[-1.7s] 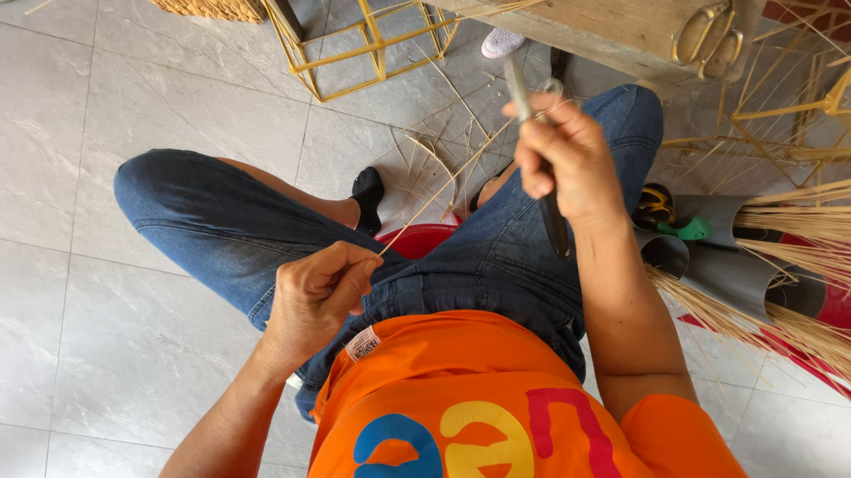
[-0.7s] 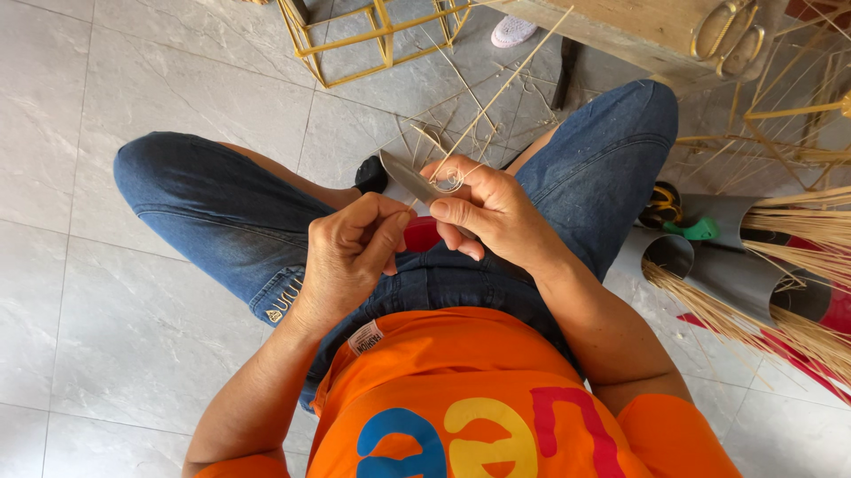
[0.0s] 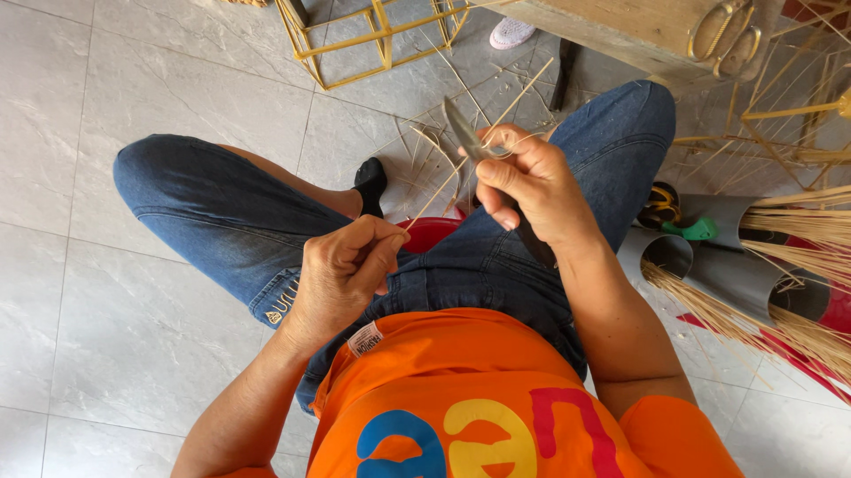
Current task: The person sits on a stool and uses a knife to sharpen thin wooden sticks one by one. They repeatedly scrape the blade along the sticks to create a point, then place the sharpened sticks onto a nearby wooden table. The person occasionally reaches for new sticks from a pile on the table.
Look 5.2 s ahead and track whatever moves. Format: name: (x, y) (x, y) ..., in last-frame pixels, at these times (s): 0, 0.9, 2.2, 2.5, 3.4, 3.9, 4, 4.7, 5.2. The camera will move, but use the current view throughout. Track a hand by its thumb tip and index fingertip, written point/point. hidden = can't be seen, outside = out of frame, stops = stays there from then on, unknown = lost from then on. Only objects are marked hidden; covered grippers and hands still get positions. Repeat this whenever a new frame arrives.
knife with dark handle: (495, 181) (546, 145) (462, 204) (475, 194) (461, 204) (572, 127) (578, 122) (445, 171) (418, 193)
thin wooden stick: (476, 146) (425, 156) (488, 109) (493, 111) (517, 110) (491, 150) (444, 173) (477, 94) outside
left hand: (398, 238)/(404, 244) (356, 241)/(363, 244) (417, 217)/(426, 221) (417, 220)/(425, 222) (405, 233)/(408, 224) (385, 249)/(389, 241) (364, 251)/(370, 245) (430, 123)/(437, 111) (559, 1)/outside
right hand: (481, 162)/(468, 150) (536, 113)/(517, 98) (452, 199)/(434, 184) (464, 188)/(449, 177) (451, 200)/(440, 185) (571, 94)/(557, 91) (581, 81)/(568, 77) (446, 167)/(437, 165) (411, 193)/(411, 182)

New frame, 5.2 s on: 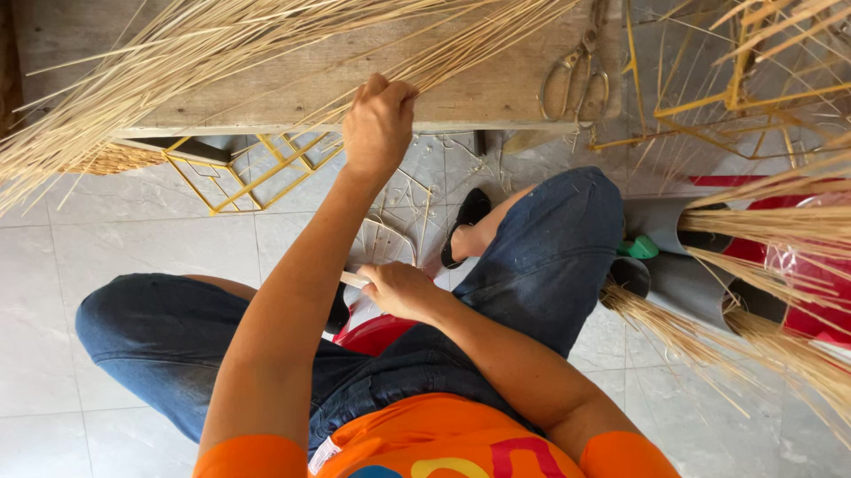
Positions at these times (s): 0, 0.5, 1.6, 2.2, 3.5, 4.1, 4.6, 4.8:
knife with dark handle: (364, 283) (357, 301) (369, 270) (384, 252) (447, 130) (441, 71) (413, 132) (428, 165)
thin wooden stick: hidden hidden (263, 28) (168, 72) (174, 162) (158, 176) (364, 105) (434, 100)
left hand: (419, 88)/(420, 84) (372, 49)/(361, 30) (272, 8)/(269, 6) (167, 52)/(161, 48) (159, 171)/(156, 167) (125, 203)/(123, 195) (240, 220)/(239, 212) (293, 232)/(291, 225)
right hand: (356, 286)/(356, 273) (353, 306)/(348, 288) (358, 279)/(355, 253) (367, 260)/(373, 231) (398, 82)/(419, 27) outside (401, 107)/(388, 22) (412, 140)/(396, 83)

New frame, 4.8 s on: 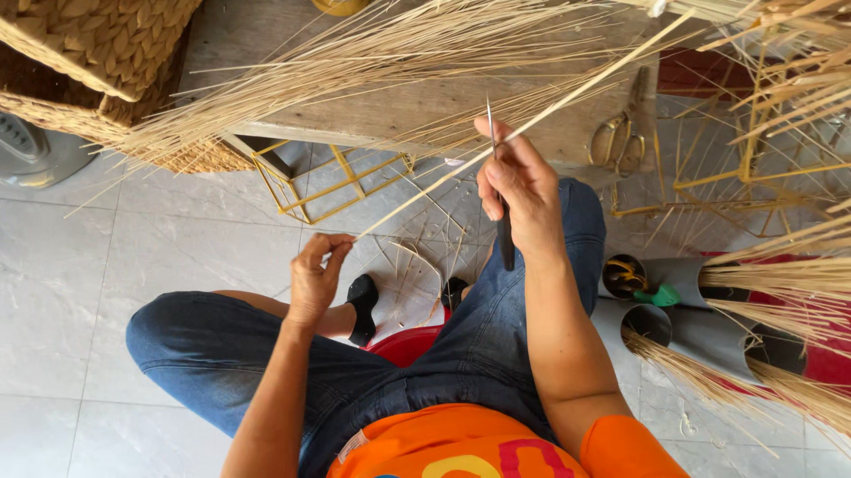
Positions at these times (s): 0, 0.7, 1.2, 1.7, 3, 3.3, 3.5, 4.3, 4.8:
knife with dark handle: (499, 186) (472, 261) (458, 309) (461, 332) (451, 345) (450, 345) (450, 344) (446, 344) (440, 333)
thin wooden stick: (492, 149) (448, 246) (422, 264) (421, 282) (414, 288) (415, 289) (416, 291) (419, 287) (410, 277)
left hand: (349, 242)/(350, 237) (402, 269)/(403, 233) (413, 281)/(421, 258) (424, 294)/(419, 261) (410, 309)/(413, 278) (409, 308)/(416, 276) (414, 310)/(415, 285) (400, 304)/(424, 272) (402, 296)/(410, 270)
right hand: (492, 162)/(482, 121) (467, 269)/(446, 228) (455, 322)/(437, 246) (468, 323)/(430, 255) (462, 344)/(427, 277) (462, 349)/(426, 282) (464, 349)/(429, 282) (455, 348)/(427, 285) (445, 326)/(417, 273)

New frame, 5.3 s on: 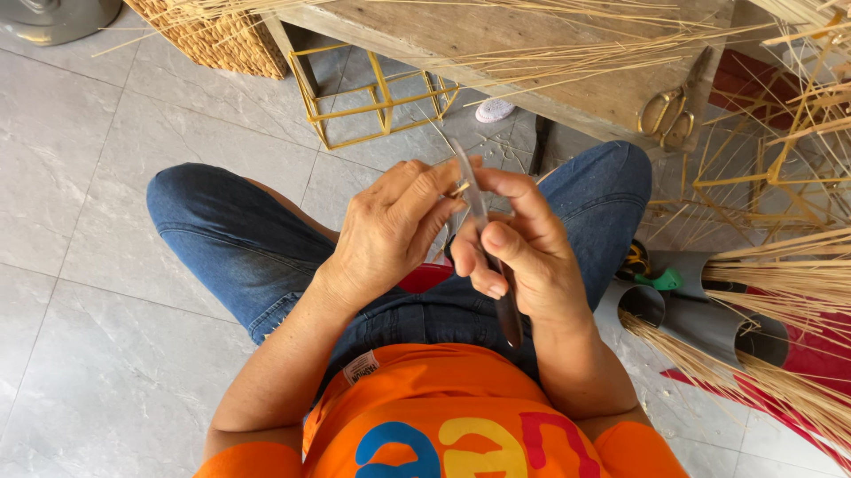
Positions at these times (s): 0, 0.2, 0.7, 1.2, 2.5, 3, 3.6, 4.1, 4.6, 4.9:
knife with dark handle: (487, 242) (489, 234) (471, 245) (468, 257) (451, 235) (486, 191) (502, 197) (504, 200) (490, 225) (469, 226)
thin wooden stick: (460, 190) (459, 185) (450, 181) (438, 177) (419, 205) (470, 150) (477, 164) (478, 165) (496, 167) (494, 163)
left hand: (456, 207)/(461, 167) (452, 200)/(455, 181) (440, 193)/(437, 187) (446, 182)/(432, 175) unknown
right hand: (498, 227)/(478, 171) (500, 220)/(474, 171) (474, 218)/(455, 181) (452, 224)/(433, 193) (445, 265)/(449, 200) (469, 199)/(473, 146) (473, 202)/(501, 156) (471, 208)/(489, 152) (462, 226)/(471, 160) (457, 220)/(459, 161)

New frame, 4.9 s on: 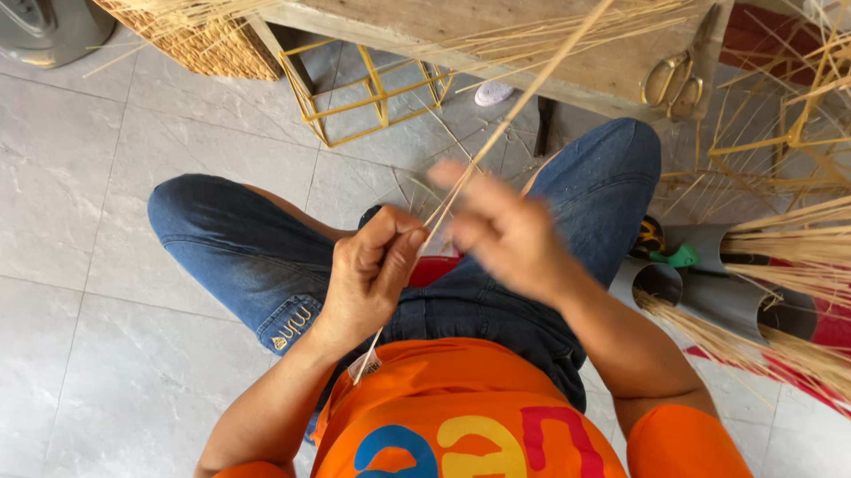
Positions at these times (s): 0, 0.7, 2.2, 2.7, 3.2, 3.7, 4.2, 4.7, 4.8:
knife with dark handle: (465, 215) (486, 185) (467, 203) (458, 225) (466, 200) (465, 195) (478, 206) (492, 201) (486, 196)
thin wooden stick: (487, 149) (484, 138) (486, 128) (494, 132) (478, 118) (475, 110) (547, 115) (558, 113) (541, 113)
left hand: (420, 232)/(421, 244) (414, 232)/(412, 243) (447, 224)/(449, 207) (426, 219)/(430, 217) (437, 210)/(440, 205) (452, 210)/(456, 201) (424, 212)/(434, 218) (443, 216)/(449, 207) (442, 220)/(446, 196)
right hand: (454, 211)/(450, 150) (468, 199)/(465, 153) (460, 217)/(465, 170) (448, 236)/(444, 193) (456, 213)/(457, 165) (454, 202)/(449, 165) (462, 217)/(461, 171) (469, 205)/(517, 140) (469, 205)/(495, 155)

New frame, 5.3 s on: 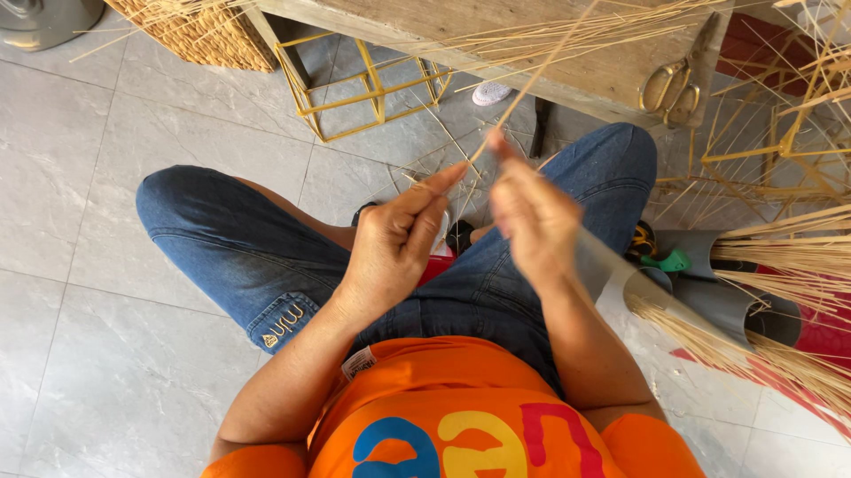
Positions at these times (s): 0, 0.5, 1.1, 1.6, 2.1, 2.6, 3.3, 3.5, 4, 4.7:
knife with dark handle: (508, 186) (534, 196) (484, 231) (482, 236) (484, 236) (492, 229) (487, 212) (507, 195) (557, 174) (583, 171)
thin wooden stick: (521, 96) (533, 102) (548, 113) (561, 125) (544, 129) (603, 117) (558, 124) (549, 130) (533, 142) (394, 141)
left hand: (442, 206)/(458, 174) (450, 207)/(468, 178) (453, 215)/(458, 200) (449, 223)/(453, 216) (457, 243)/(454, 237) (444, 236)/(451, 219) (418, 247)/(429, 233) (410, 256)/(420, 242) (387, 249)/(397, 233) (326, 221)/(338, 210)
right hand: (506, 178)/(504, 131) (552, 197)/(529, 134) (466, 241)/(470, 174) (464, 245)/(468, 185) (478, 227)/(479, 201) (478, 233)/(477, 183) (473, 206)/(475, 184) (503, 181)/(504, 162) (548, 155)/(547, 130) (556, 177)/(569, 178)

